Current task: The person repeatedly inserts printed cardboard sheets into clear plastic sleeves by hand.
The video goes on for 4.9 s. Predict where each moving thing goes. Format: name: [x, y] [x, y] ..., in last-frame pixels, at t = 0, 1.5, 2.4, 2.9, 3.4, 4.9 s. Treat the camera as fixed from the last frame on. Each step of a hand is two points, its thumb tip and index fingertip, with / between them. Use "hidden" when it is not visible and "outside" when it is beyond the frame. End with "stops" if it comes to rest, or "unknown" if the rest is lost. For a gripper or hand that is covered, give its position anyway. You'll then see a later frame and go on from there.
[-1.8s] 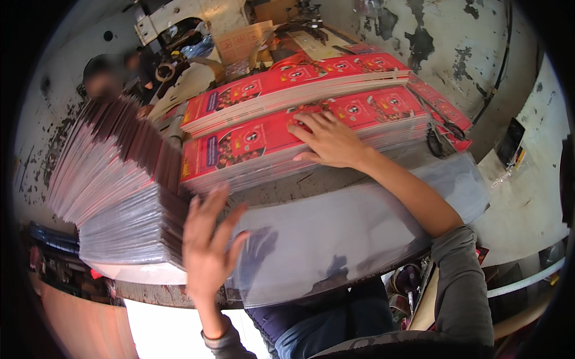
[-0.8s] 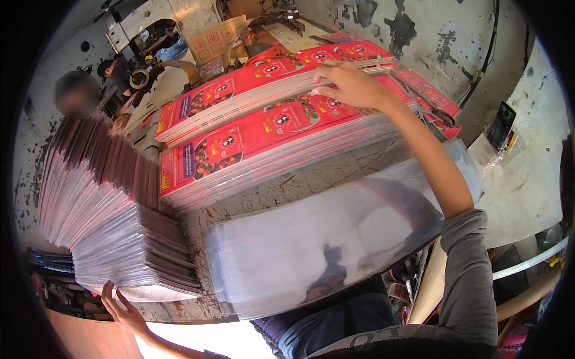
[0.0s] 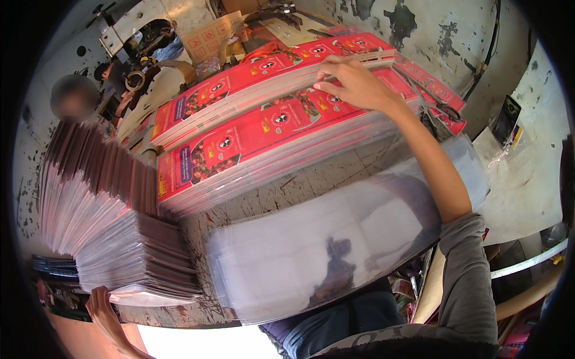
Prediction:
red printed cardboard sheet: [267, 66] [267, 66] [267, 66] [267, 66] [270, 79] [382, 31]
left hand: [108, 297]/[104, 291] [93, 294]/[90, 289] [95, 294]/[90, 287] [231, 280]/[209, 262] [298, 262]/[273, 214] [298, 264]/[283, 219]
right hand: [319, 86]/[323, 81] [320, 94]/[325, 90] [317, 96]/[323, 92] [298, 73]/[297, 61] [296, 106]/[280, 64] outside

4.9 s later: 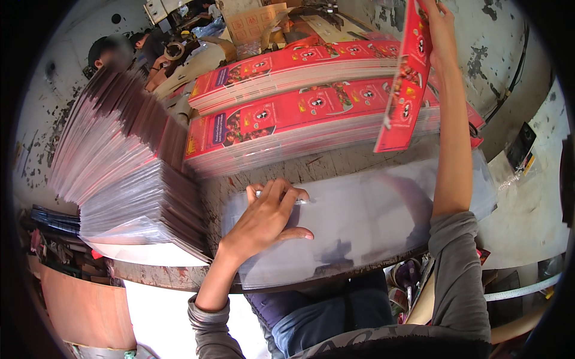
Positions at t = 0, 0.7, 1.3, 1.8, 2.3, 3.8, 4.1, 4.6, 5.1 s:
red printed cardboard sheet: [415, 40] [362, 34] [338, 43] [272, 101] [334, 140] [363, 149] [369, 145] stops
clear plastic sleeve: [364, 220] [359, 225] [358, 227] [362, 224] [361, 194] [355, 171] [359, 165] [362, 161] [364, 156]
left hand: [309, 241]/[303, 194] [299, 215]/[300, 205] [295, 217]/[298, 209] [317, 221]/[294, 215] [306, 209]/[285, 207] [249, 167]/[236, 165] [242, 165]/[233, 166] [242, 166]/[239, 165] [247, 166]/[250, 159]
right hand: outside outside outside [252, 59]/[268, 53] [351, 116]/[367, 110] [342, 120]/[367, 125] [351, 125]/[375, 118] [356, 127]/[374, 112] [333, 130]/[357, 112]

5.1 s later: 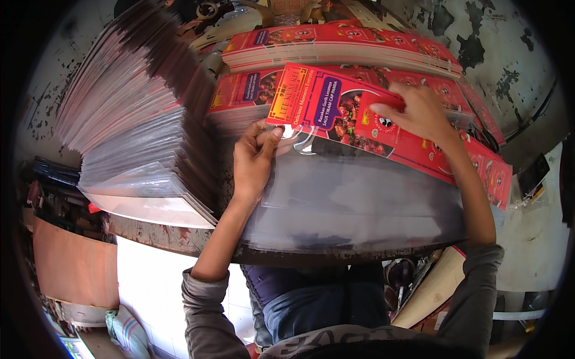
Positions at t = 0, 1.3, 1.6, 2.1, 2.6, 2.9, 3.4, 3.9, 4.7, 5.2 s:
red printed cardboard sheet: [404, 130] [412, 130] [412, 130] [410, 132] [408, 156] [396, 164] [397, 158] [387, 150] [380, 159] [381, 174]
clear plastic sleeve: [397, 140] [403, 142] [403, 143] [403, 143] [404, 162] [394, 169] [397, 162] [387, 151] [380, 159] [382, 173]
left hand: [277, 128]/[279, 123] [278, 125]/[287, 126] [278, 125]/[287, 126] [277, 124]/[286, 128] [268, 126]/[278, 127] [265, 123]/[251, 97] [324, 214]/[314, 152] [310, 179]/[293, 129] [287, 180]/[284, 142] [286, 176]/[286, 144]
right hand: [369, 110]/[392, 99] [349, 97]/[372, 74] [349, 97]/[373, 72] [348, 101]/[369, 73] [333, 130]/[358, 111] [306, 155]/[323, 131] [384, 202]/[384, 154] [425, 175]/[427, 136] [426, 170]/[436, 132] [430, 153]/[444, 149]

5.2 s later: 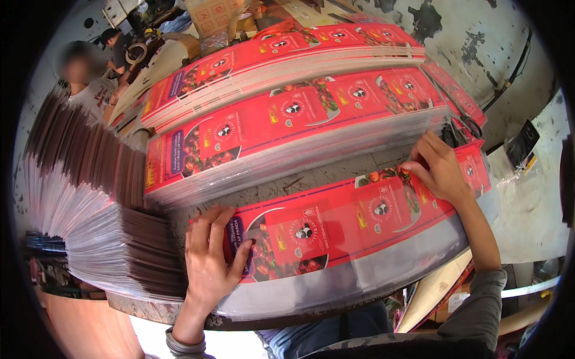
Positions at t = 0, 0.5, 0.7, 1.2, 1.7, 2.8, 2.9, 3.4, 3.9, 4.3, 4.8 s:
red printed cardboard sheet: [346, 218] [352, 229] [347, 225] [348, 207] [347, 210] [350, 220] [351, 220] [351, 221] [355, 232] [361, 222] [323, 115]
clear plastic sleeve: [346, 216] [352, 227] [347, 223] [348, 205] [347, 208] [350, 218] [351, 218] [351, 219] [355, 230] [361, 220] [323, 115]
left hand: [241, 243]/[229, 211] [244, 241]/[234, 215] [243, 237]/[233, 213] [262, 245]/[236, 202] [245, 236]/[231, 207] [254, 244]/[239, 224] [256, 245]/[240, 223] [244, 232]/[233, 221] [234, 225]/[226, 224] [231, 219]/[219, 216] [263, 242]/[252, 230]
right hand: [404, 168]/[421, 158] [406, 168]/[427, 163] [413, 209]/[420, 170] [417, 181]/[422, 146] [417, 182]/[424, 143] [418, 178]/[436, 163] [419, 178]/[439, 167] [419, 176]/[436, 168] [423, 174]/[434, 169] [433, 161]/[442, 158] [393, 76]/[398, 76]

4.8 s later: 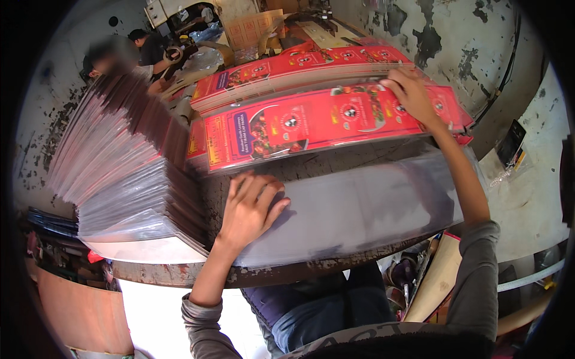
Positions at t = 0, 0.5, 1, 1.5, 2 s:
red printed cardboard sheet: [334, 116] [314, 120] [307, 109] stops
clear plastic sleeve: [334, 116] [314, 120] [307, 109] stops
right hand: [387, 85]/[391, 85] [327, 137]/[330, 115] [315, 148]/[312, 109] [320, 116]/[319, 85] [333, 72]/[337, 60]

